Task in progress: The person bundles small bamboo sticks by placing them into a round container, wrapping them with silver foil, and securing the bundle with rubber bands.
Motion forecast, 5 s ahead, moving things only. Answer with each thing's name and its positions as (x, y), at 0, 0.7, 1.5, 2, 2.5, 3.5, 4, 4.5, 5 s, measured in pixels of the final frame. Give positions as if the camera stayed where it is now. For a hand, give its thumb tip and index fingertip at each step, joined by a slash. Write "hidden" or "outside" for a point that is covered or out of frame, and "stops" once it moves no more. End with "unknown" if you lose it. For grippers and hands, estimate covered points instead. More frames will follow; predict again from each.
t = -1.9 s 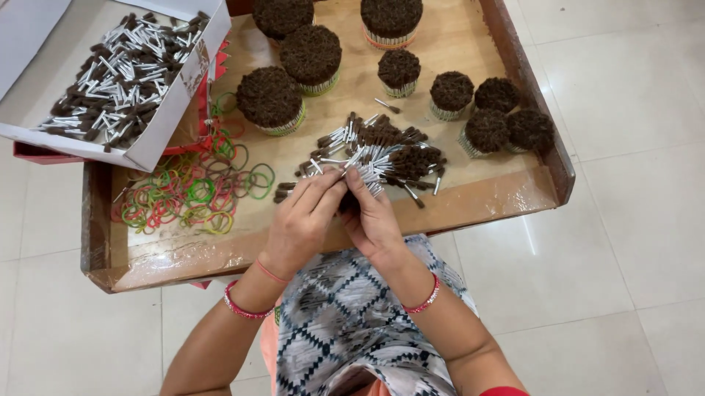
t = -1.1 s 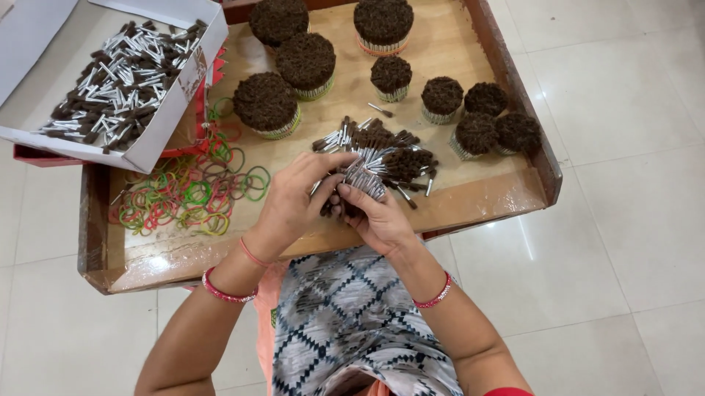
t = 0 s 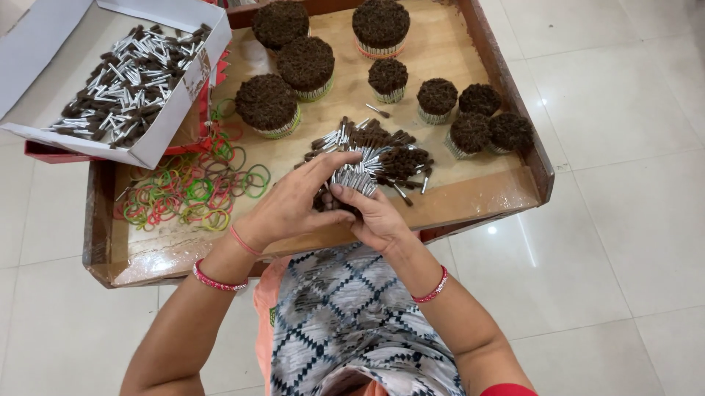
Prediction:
bundle of silver sticks with brown tips: (348, 187) (350, 202) (364, 199) (376, 187) (381, 192) (343, 207) (376, 177) (380, 187) (389, 181)
left hand: (349, 220)/(356, 156) (348, 224)/(374, 179) (278, 195)/(277, 186) (325, 202)/(300, 184) (314, 204)/(312, 195) (347, 238)/(363, 189) (307, 185)/(297, 157) (304, 204)/(301, 192) (348, 196)/(334, 184)
right hand: (341, 189)/(336, 183) (343, 187)/(340, 179) (361, 187)/(356, 180) (370, 175)/(367, 168) (378, 181)/(370, 181) (329, 213)/(325, 187) (362, 183)/(360, 170) (371, 181)/(372, 170) (379, 172)/(380, 167)

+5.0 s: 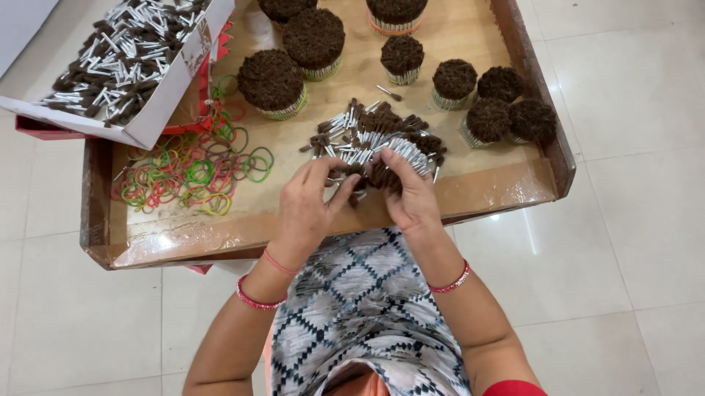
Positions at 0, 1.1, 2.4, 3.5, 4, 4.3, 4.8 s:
bundle of silver sticks with brown tips: (398, 164) (384, 169) (379, 169) (376, 193) (430, 204) (430, 254) (403, 254)
left hand: (355, 179)/(340, 165) (366, 191)/(368, 169) (361, 174)/(361, 160) (376, 225)/(399, 165) (362, 273)/(368, 258) (359, 255)/(365, 247) (377, 262)/(371, 255)
right hand: (388, 154)/(389, 148) (372, 162)/(368, 154) (373, 168)/(371, 162) (366, 193)/(364, 171) (418, 215)/(407, 185) (417, 258)/(414, 240) (392, 257)/(394, 247)

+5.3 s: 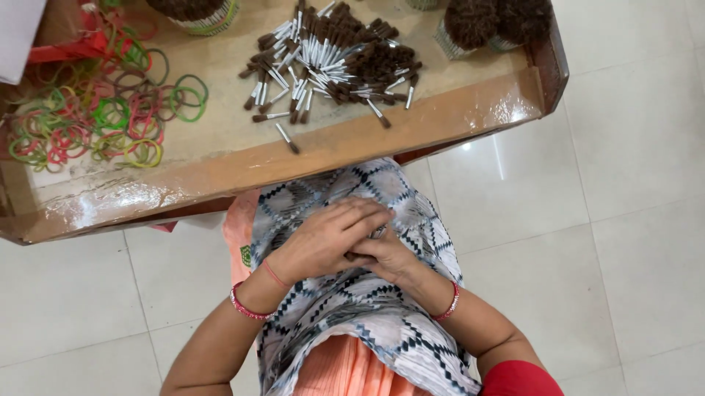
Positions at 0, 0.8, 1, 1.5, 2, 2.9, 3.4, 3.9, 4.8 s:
bundle of silver sticks with brown tips: (370, 238) (373, 155) (350, 135) (343, 108) (348, 107) (335, 121) (350, 125) (360, 126) (341, 159)
left hand: (370, 261)/(386, 209) (275, 114)/(271, 101) (278, 116)/(271, 99) (295, 119)/(292, 106) (300, 100)/(290, 79) (330, 164)/(307, 83) (340, 190)/(347, 80) (328, 149)/(328, 133) (336, 202)/(328, 121)
right hand: (355, 240)/(352, 213) (356, 157)/(360, 134) (335, 138)/(339, 117) (324, 109)/(332, 82) (325, 110)/(340, 80) (323, 129)/(315, 116) (349, 115)/(331, 109) (362, 118)/(344, 101) (310, 182)/(331, 109)

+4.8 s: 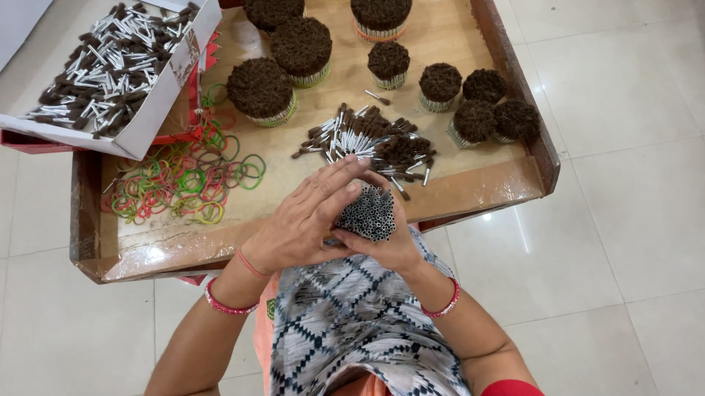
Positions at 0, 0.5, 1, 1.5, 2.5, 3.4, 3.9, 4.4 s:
bundle of silver sticks with brown tips: (366, 213) (362, 219) (386, 197) (389, 171) (412, 168) (403, 171) (422, 156) (426, 176)
left hand: (362, 249)/(357, 185) (361, 245)/(391, 219) (315, 139)/(306, 120) (328, 139)/(327, 133) (305, 159)/(301, 138) (325, 169)/(320, 159) (340, 182)/(344, 158) (356, 173)/(366, 153)
right hand: (340, 233)/(357, 174) (344, 250)/(347, 197) (364, 207)/(367, 185) (376, 169)/(376, 157) (394, 170)/(395, 149) (388, 170)/(391, 162) (407, 156)/(409, 143) (412, 175)/(414, 165)

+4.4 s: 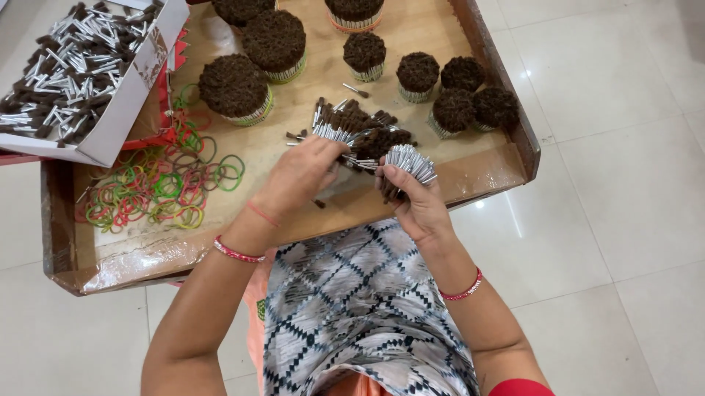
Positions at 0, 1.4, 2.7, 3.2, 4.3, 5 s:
bundle of silver sticks with brown tips: (405, 171) (352, 222) (371, 197) (386, 191) (377, 174) (391, 163)
left hand: (335, 170)/(344, 149) (354, 251)/(374, 208) (280, 169)/(284, 149) (295, 163)/(297, 152) (295, 177)/(301, 160) (320, 184)/(315, 170)
right hand: (391, 170)/(393, 160) (339, 231)/(332, 199) (355, 211)/(358, 181) (370, 200)/(374, 177) (359, 180)/(366, 166) (374, 166)/(379, 152)

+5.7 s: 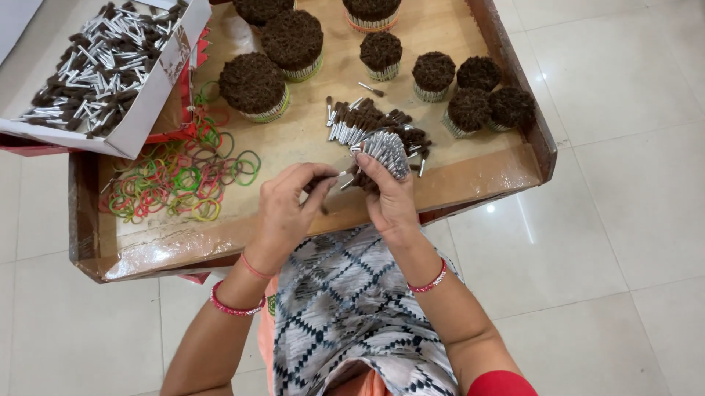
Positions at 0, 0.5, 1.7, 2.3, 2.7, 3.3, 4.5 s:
bundle of silver sticks with brown tips: (381, 160) (371, 167) (371, 182) (417, 168) (393, 183) (360, 190) (347, 195)
single silver stick with brown tip: (323, 207) (323, 207) (344, 201) hidden hidden hidden hidden
left hand: (332, 182)/(331, 171) (329, 172)/(331, 155) (340, 201)/(348, 185) (361, 194)/(369, 174) (362, 198)/(367, 173) (361, 227)/(364, 158) (348, 227)/(372, 173)
right hand: (364, 162)/(371, 149) (357, 173)/(358, 160) (361, 196)/(356, 181) (404, 175)/(402, 160) (385, 189)/(380, 179) (343, 199)/(340, 170) (329, 205)/(327, 166)

